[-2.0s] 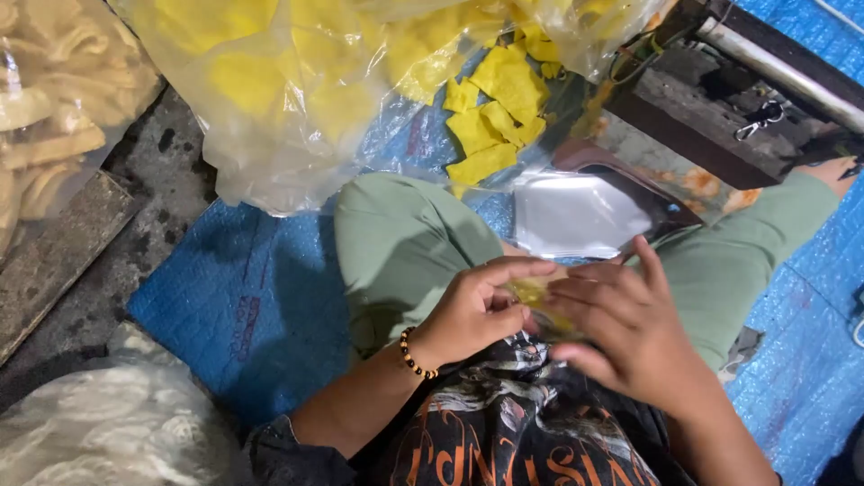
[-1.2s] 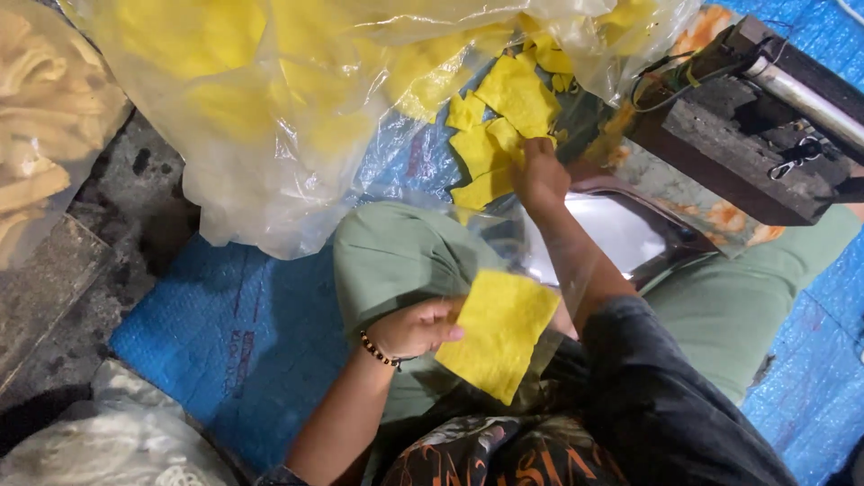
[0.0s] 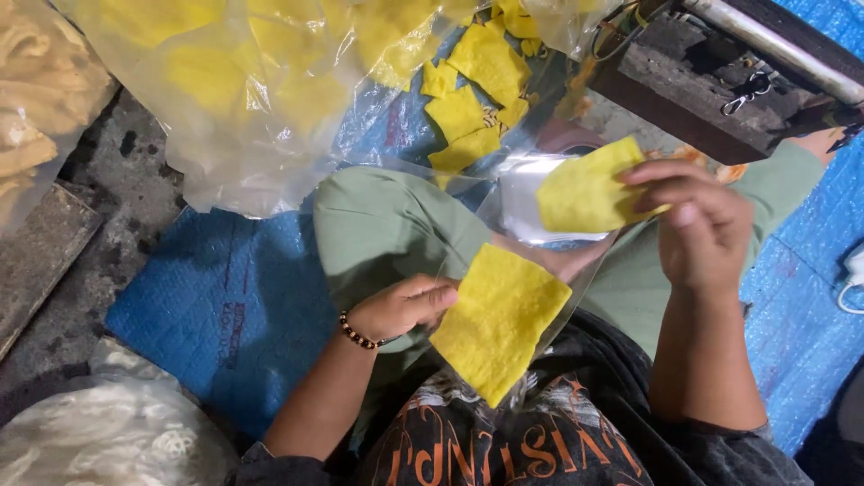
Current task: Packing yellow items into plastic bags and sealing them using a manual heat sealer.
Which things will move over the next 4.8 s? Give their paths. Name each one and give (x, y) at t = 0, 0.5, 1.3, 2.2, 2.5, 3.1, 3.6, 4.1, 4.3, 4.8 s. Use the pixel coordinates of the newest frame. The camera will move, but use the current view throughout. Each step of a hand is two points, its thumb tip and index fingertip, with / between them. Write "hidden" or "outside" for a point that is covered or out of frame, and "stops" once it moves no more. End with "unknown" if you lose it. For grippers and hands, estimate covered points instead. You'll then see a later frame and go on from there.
small clear plastic bag with yellow sheet: (508, 311) (504, 302) (517, 339) (424, 258) (432, 247) (474, 279) (481, 298) (488, 317) (497, 331) (497, 334)
small yellow square sheet: (594, 189) (588, 183) (563, 275) (411, 246) hidden hidden hidden hidden hidden hidden
long yellow strip: (464, 151) (464, 151) (464, 151) (464, 151) (481, 133) (523, 121) (543, 172) (528, 233) (522, 257) (535, 261)
left hand: (451, 297)/(472, 302) (461, 297)/(483, 279) (483, 336)/(501, 311) (414, 272)/(413, 240) (417, 243)/(427, 217) (458, 282)/(475, 238) (467, 300)/(480, 260) (472, 313)/(480, 300) (485, 315)/(495, 284) (489, 316)/(501, 282)
right hand: (678, 207)/(649, 205) (686, 211)/(645, 216) (632, 272)/(605, 279) (489, 139)/(495, 115) (510, 119)/(512, 100) (578, 99)/(611, 65) (591, 153)/(622, 126) (572, 214)/(587, 181) (566, 226)/(564, 196) (579, 249)/(566, 200)

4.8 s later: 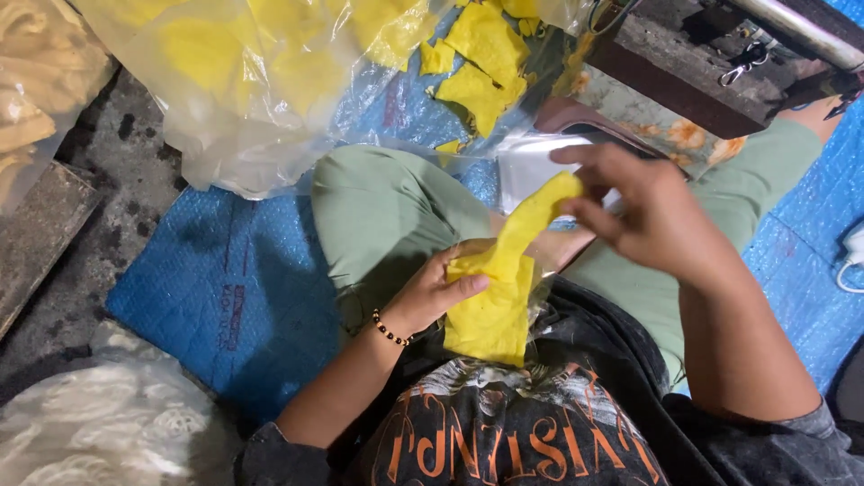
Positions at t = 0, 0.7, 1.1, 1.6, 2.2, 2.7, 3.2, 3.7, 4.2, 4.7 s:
small clear plastic bag with yellow sheet: (491, 304) (497, 304) (496, 308) (503, 310) (492, 300) (502, 303) (509, 248) (542, 238) (614, 239) (725, 179)
long yellow strip: (527, 224) (581, 228) (564, 243) (538, 276) (526, 246) (534, 292) (537, 239) (563, 237) (634, 240) hidden
left hand: (483, 285)/(496, 253) (492, 302)/(515, 252) (490, 292)/(511, 250) (509, 299)/(520, 259) (469, 245)/(503, 225) (484, 277)/(505, 235) (467, 217)/(488, 192) (480, 198)/(473, 192) (557, 221)/(573, 187) (694, 122)/(684, 127)
right hand: (570, 212)/(556, 161) (625, 184)/(603, 174) (610, 204)/(572, 197) (542, 243)/(517, 250) (544, 250)/(543, 243) (569, 269)/(573, 266) (577, 215)/(575, 208) (633, 215)/(647, 217) (692, 273)/(696, 253) (843, 159)/(828, 178)

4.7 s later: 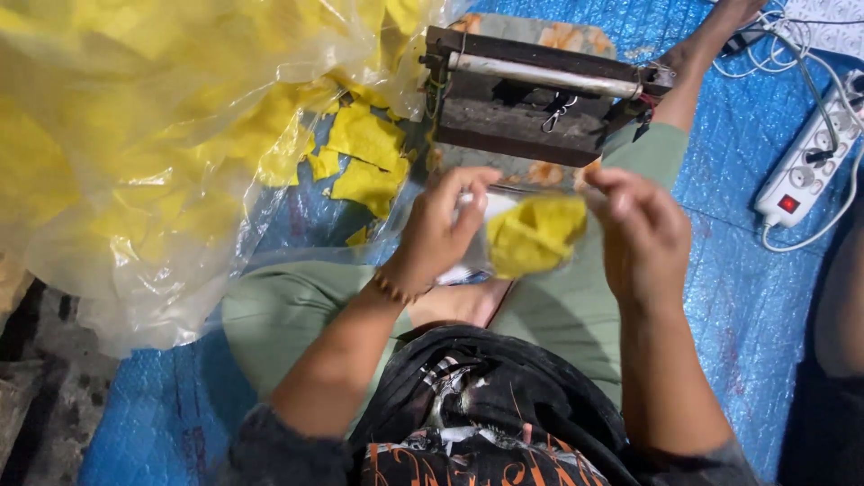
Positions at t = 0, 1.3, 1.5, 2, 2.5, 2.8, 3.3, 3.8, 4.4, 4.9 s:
small clear plastic bag with yellow sheet: (532, 232) (529, 212) (488, 281) (437, 349) (454, 338) hidden hidden hidden hidden hidden
small clear plastic bag: hidden hidden hidden hidden hidden hidden (469, 236) (400, 262) (403, 288) (402, 296)
left hand: (483, 197)/(484, 199) (503, 189)/(508, 182) (457, 257)/(468, 248) (411, 340)/(412, 303) (336, 355)/(355, 275) (430, 257)/(431, 240) (447, 261)/(438, 232) (375, 271)/(375, 233) (412, 258)/(421, 242) (404, 266)/(418, 253)
right hand: (616, 191)/(615, 207) (577, 189)/(591, 161) (516, 257)/(509, 243) (446, 389)/(457, 313) (497, 353)/(475, 324) (819, 184)/(786, 119) (647, 323)/(664, 332) (650, 257)/(659, 257) (378, 142)/(375, 127) (334, 125)/(341, 115)

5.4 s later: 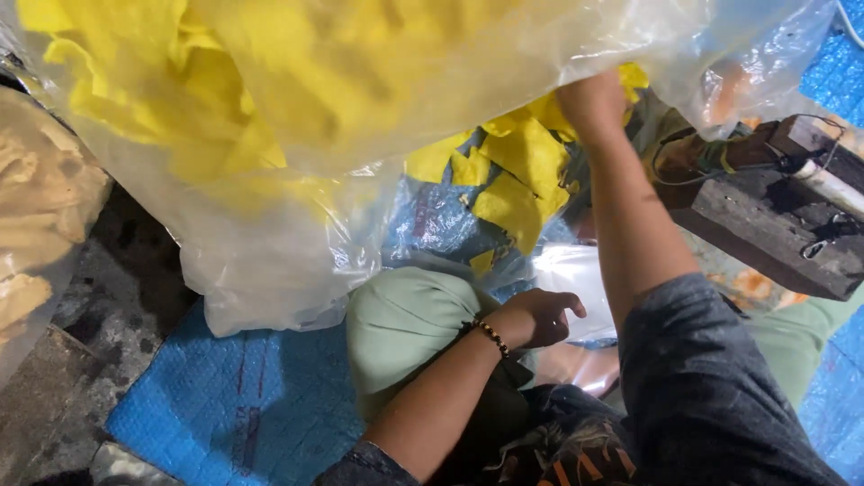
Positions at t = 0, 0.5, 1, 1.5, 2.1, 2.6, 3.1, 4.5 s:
small clear plastic bag: (551, 354) (544, 353) (541, 355) (531, 350) (626, 478) (622, 453) (487, 426) (596, 451)
large clear sack of yellow sheets: (324, 115) (314, 136) stops
handful of yellow sheets: (581, 105) (578, 125) (580, 121) (489, 202) (490, 221) (490, 221) (490, 221) hidden
left hand: (558, 327)/(575, 318) (550, 329)/(570, 318) (552, 330)/(570, 317) (549, 327)/(557, 307) (671, 485)/(679, 471) (660, 467)/(648, 386) (490, 420)/(489, 381) (559, 407)/(579, 428)
right hand: (525, 103)/(537, 103) (611, 76)/(639, 69) (596, 112)/(605, 95) (539, 207)/(550, 180) (707, 450)/(718, 428) (705, 413)/(714, 400) (694, 321)/(702, 302) (729, 438)/(766, 405)

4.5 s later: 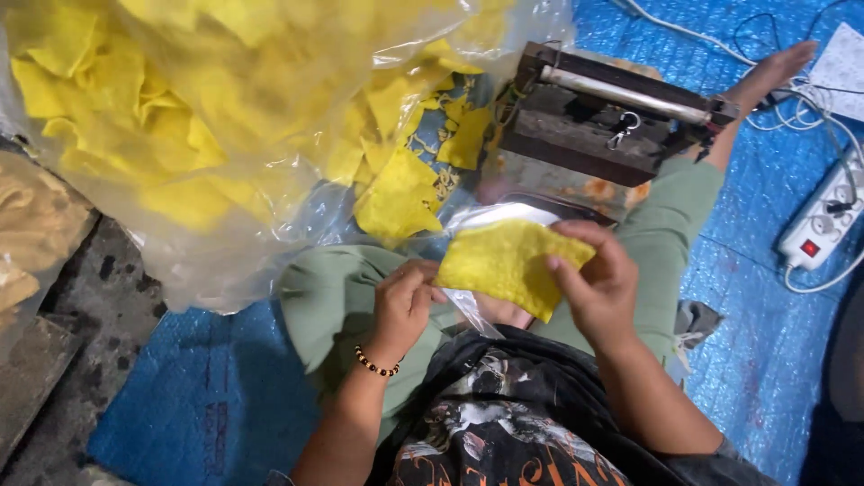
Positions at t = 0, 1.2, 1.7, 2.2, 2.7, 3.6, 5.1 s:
small clear plastic bag: (462, 302) (459, 357) (427, 319) (433, 325) (447, 318) (460, 312) (517, 352)
yellow rectangular sheet: (513, 265) (457, 367) (428, 324) (433, 330) (447, 322) (459, 321) hidden
large yellow square sheet: (400, 197) (400, 197) (394, 192) (446, 188) (469, 204) (544, 202) (519, 361)
left hand: (429, 276)/(445, 287) (461, 386)/(449, 304) (398, 329)/(397, 337) (407, 312)/(422, 307) (412, 315)/(428, 297) (424, 310)/(434, 277) (497, 313)/(506, 286)
right hand: (543, 262)/(560, 230) (486, 370)/(507, 372) (432, 195)/(429, 182) (489, 186)/(487, 178) (530, 194)/(519, 185) (614, 205)/(602, 193) (552, 307)/(549, 304)

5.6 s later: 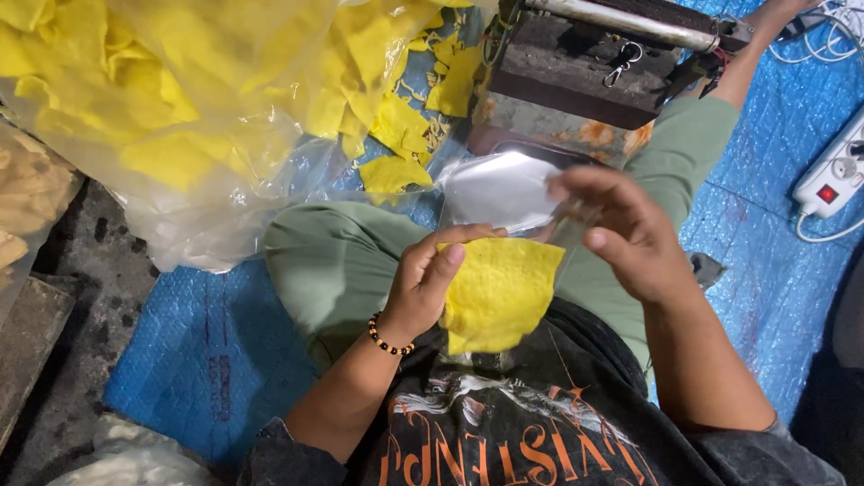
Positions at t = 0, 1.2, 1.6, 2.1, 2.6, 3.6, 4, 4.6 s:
small clear plastic bag: (499, 286) (561, 220) (616, 126) (604, 106) (605, 112) (515, 242) (510, 268) (573, 214)
large yellow square sheet: (497, 293) (559, 221) (614, 132) (600, 111) (601, 118) (508, 244) (507, 272) (573, 214)
left hand: (456, 244)/(489, 225) (503, 208)/(515, 200) (586, 59)/(590, 58) (572, 19)/(575, 21) (577, 27)/(577, 26) (409, 203)/(420, 204) (518, 277)/(488, 242) (450, 217)/(448, 167)
right hand: (577, 234)/(565, 177) (625, 246)/(623, 236) (715, 73)/(714, 71) (700, 54)/(696, 54) (706, 70)/(699, 62) (692, 214)/(658, 218) (524, 318)/(526, 291) (639, 242)/(624, 226)

